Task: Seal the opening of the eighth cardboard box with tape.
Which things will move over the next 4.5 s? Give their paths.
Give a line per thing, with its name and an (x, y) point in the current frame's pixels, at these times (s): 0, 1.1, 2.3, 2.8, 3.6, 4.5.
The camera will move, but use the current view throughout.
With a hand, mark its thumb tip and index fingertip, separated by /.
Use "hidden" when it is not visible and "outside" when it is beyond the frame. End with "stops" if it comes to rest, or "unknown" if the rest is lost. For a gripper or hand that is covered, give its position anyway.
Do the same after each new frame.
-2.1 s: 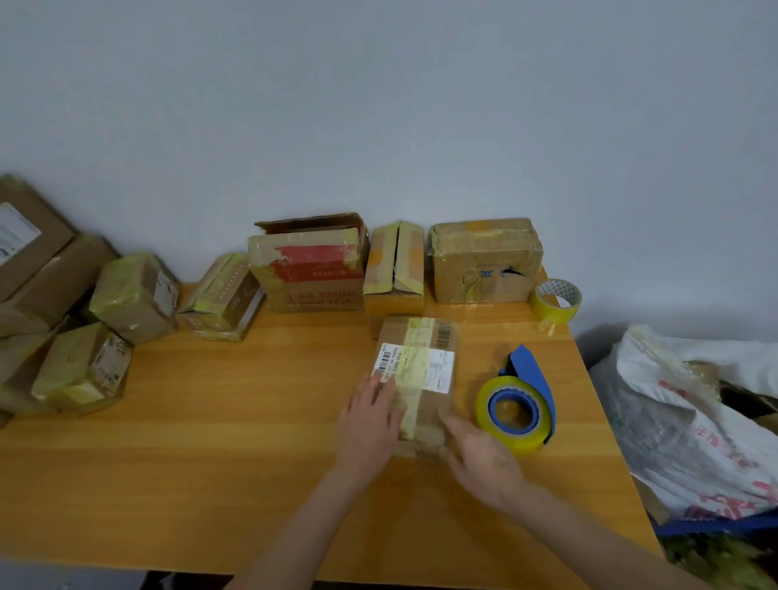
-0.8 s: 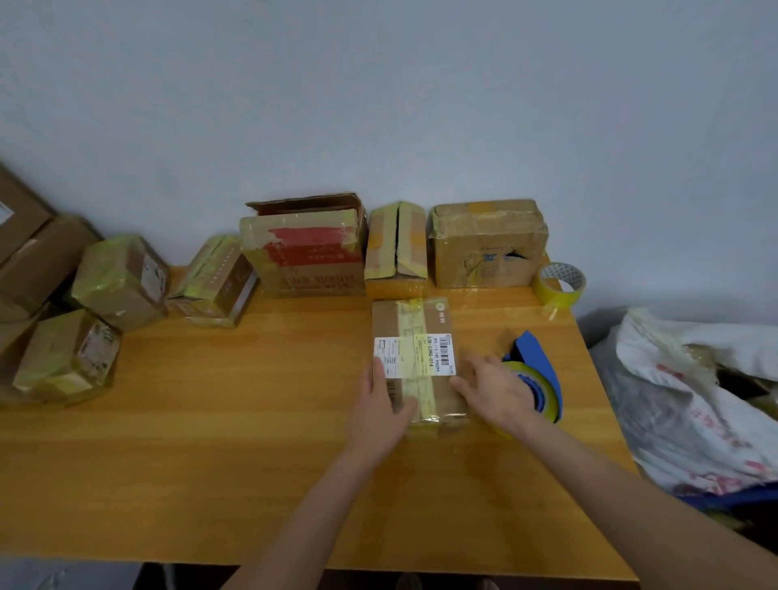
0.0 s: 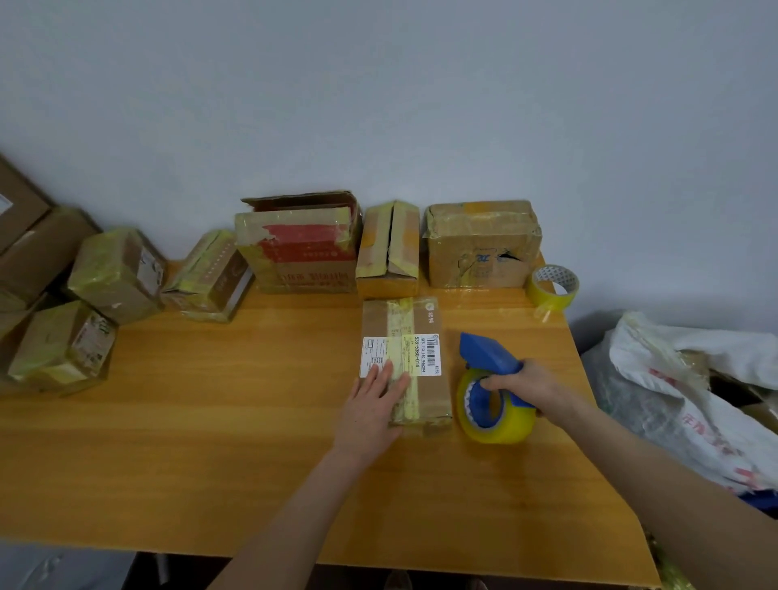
blue tape dispenser with yellow roll: (494, 392) (441, 364) (512, 410) (494, 419) (541, 423) (516, 395)
left hand: (408, 424)/(408, 363) (365, 330)/(391, 343) (346, 416)/(346, 428) (342, 405)/(345, 410) (427, 454)/(418, 399) (436, 435)/(431, 390)
right hand: (484, 385)/(504, 379) (469, 385)/(443, 334) (535, 435)/(497, 380) (512, 444)/(483, 385) (550, 447)/(523, 391) (495, 392)/(501, 369)

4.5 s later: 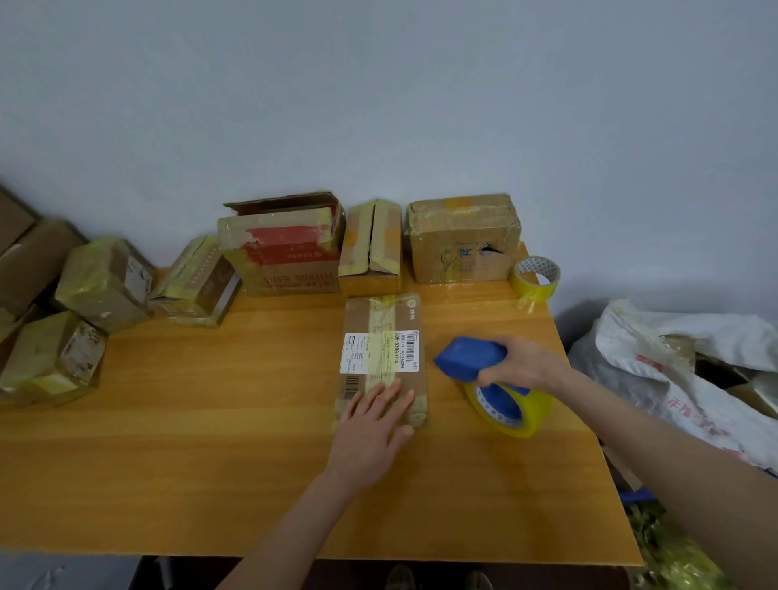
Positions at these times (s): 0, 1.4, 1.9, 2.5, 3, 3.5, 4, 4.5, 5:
flat cardboard box with white label and yellow tape: (382, 360) (384, 360) (390, 359) (391, 359) (391, 359) (294, 357) (169, 334) (110, 354) (124, 418)
blue tape dispenser with yellow roll: (496, 384) (491, 366) stops
left hand: (416, 426)/(413, 383) (357, 400)/(336, 369) (358, 418)/(345, 392) (387, 421)/(347, 364) (365, 388)/(348, 376) (246, 395)/(244, 393) (92, 365)/(90, 358) (14, 389)/(15, 373) (78, 437)/(76, 391)
right hand: (475, 383)/(482, 360) (417, 396)/(429, 370) (422, 407)/(438, 375) (402, 412)/(421, 358) (415, 385)/(444, 365) (318, 406)/(334, 388) (163, 384)/(188, 336) (61, 376)/(112, 360) (109, 406)/(148, 401)

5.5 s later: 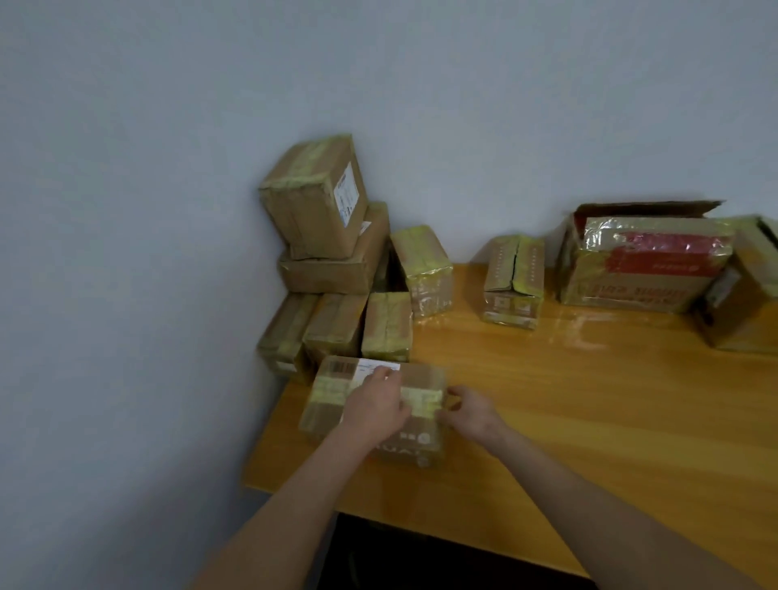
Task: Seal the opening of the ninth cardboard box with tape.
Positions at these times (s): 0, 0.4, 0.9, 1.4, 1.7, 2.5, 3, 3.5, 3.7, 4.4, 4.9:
flat cardboard box with white label and yellow tape: (374, 408) (358, 411) stops
small cardboard box with dotted flaps: (514, 281) (514, 281) (514, 281) (533, 286) (549, 319) outside outside outside outside outside outside
left hand: (409, 398)/(402, 369) (489, 369)/(480, 335) (555, 299)/(539, 279) (525, 275)/(503, 273) (532, 283)/(506, 263) (748, 356)/(717, 366) outside outside outside outside outside
right hand: (433, 411)/(445, 391) (515, 364)/(529, 347) (584, 312)/(587, 299) (551, 283)/(563, 281) (581, 320)/(581, 292) outside outside outside outside outside outside

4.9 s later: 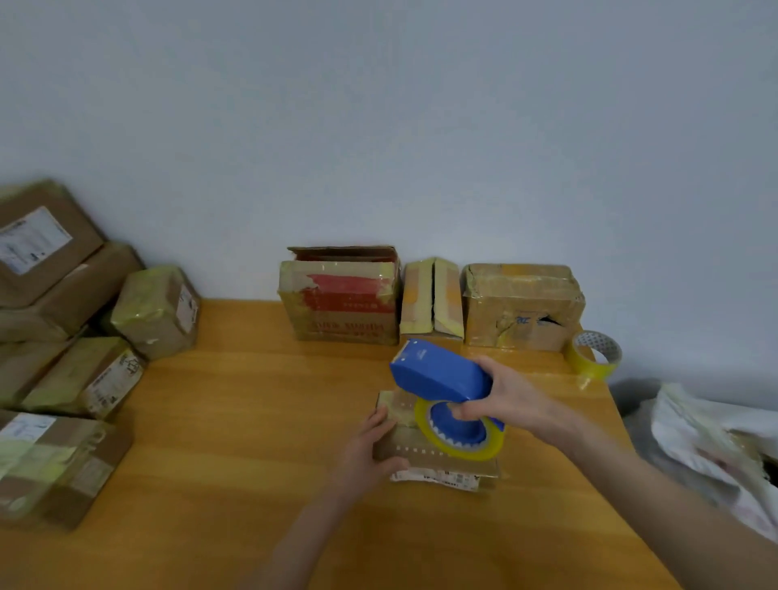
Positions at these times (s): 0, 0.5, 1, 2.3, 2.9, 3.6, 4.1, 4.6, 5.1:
blue tape dispenser with yellow roll: (452, 400) (452, 407) (448, 407) (470, 388) (472, 381) (471, 379) (477, 381) (489, 377) (484, 386)
left hand: (412, 456)/(395, 413) (389, 365)/(401, 389) (396, 394)/(402, 399) (407, 389)/(413, 385) (442, 374)/(437, 351) (429, 359)/(431, 363) (436, 355)/(441, 351) (443, 352)/(447, 339) (436, 348)/(437, 351)
right hand: (455, 418)/(455, 376) (458, 428)/(450, 381) (452, 430)/(445, 382) (481, 409)/(463, 367) (493, 404)/(464, 364) (497, 420)/(466, 367) (503, 402)/(467, 361) (516, 388)/(475, 370) (505, 400)/(467, 374)

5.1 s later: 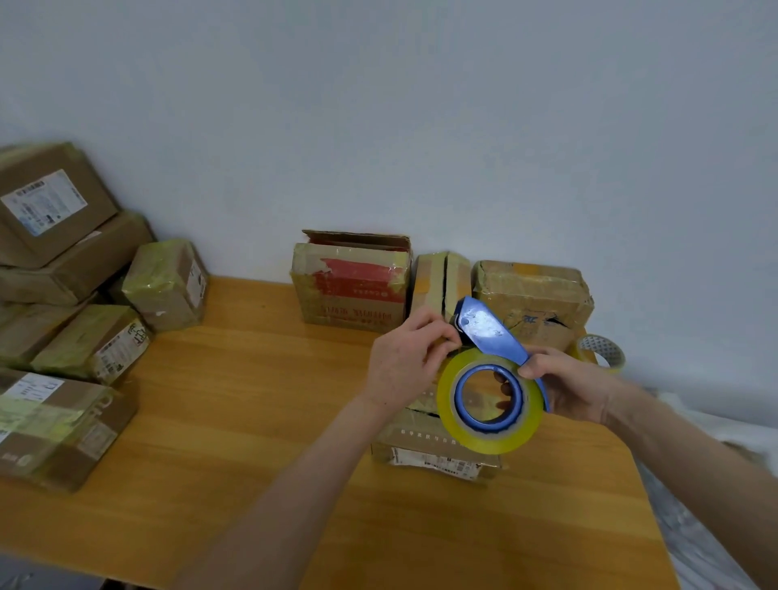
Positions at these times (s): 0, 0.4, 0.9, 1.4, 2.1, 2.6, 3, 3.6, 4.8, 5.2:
blue tape dispenser with yellow roll: (492, 380) (493, 363) (498, 368) (505, 368) (506, 372) (502, 369) (498, 375) (495, 379) (479, 370) (487, 376)
left hand: (454, 336)/(454, 339) (441, 331)/(447, 336) (473, 340)/(474, 354) (474, 338)/(472, 319) (458, 327)/(468, 331) (484, 345)/(481, 339) (459, 335)/(462, 342) (458, 340)/(453, 347) (419, 345)/(419, 346) (413, 329)/(404, 338)
right hand: (521, 389)/(480, 365) (533, 416)/(495, 344) (539, 420)/(499, 346) (549, 396)/(505, 344) (542, 385)/(495, 352) (532, 390)/(495, 347) (525, 393)/(491, 349) (521, 399)/(491, 355) (492, 390)/(477, 349) (502, 399)/(478, 353)

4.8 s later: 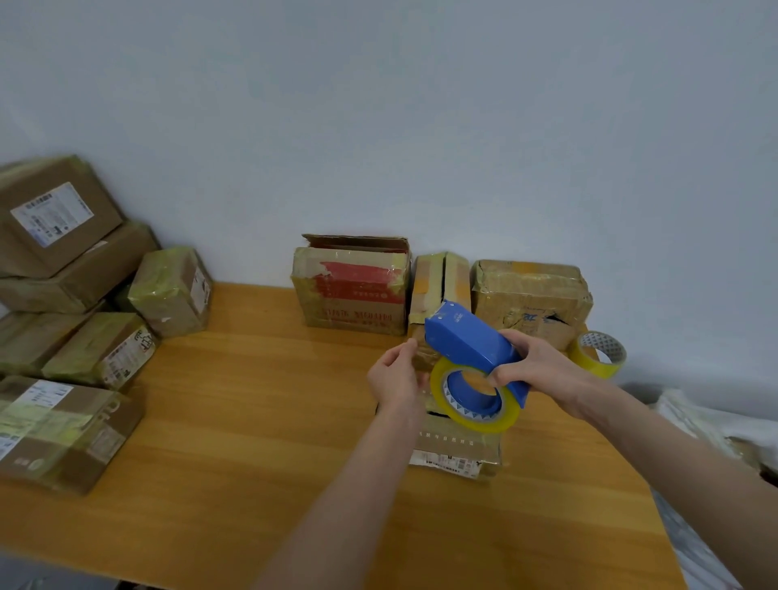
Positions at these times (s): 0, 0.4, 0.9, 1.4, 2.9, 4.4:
blue tape dispenser with yellow roll: (475, 367) (484, 373) (482, 378) (480, 377) (491, 354) (459, 397)
left hand: (417, 344)/(417, 345) (410, 328)/(403, 338) (430, 351)/(432, 356) (424, 343)/(430, 349) (446, 330)/(450, 335) (350, 395)/(347, 395)
right hand: (489, 387)/(473, 347) (498, 395)/(474, 350) (497, 395)/(474, 355) (495, 389)/(472, 354) (503, 396)/(493, 335) (462, 405)/(451, 357)

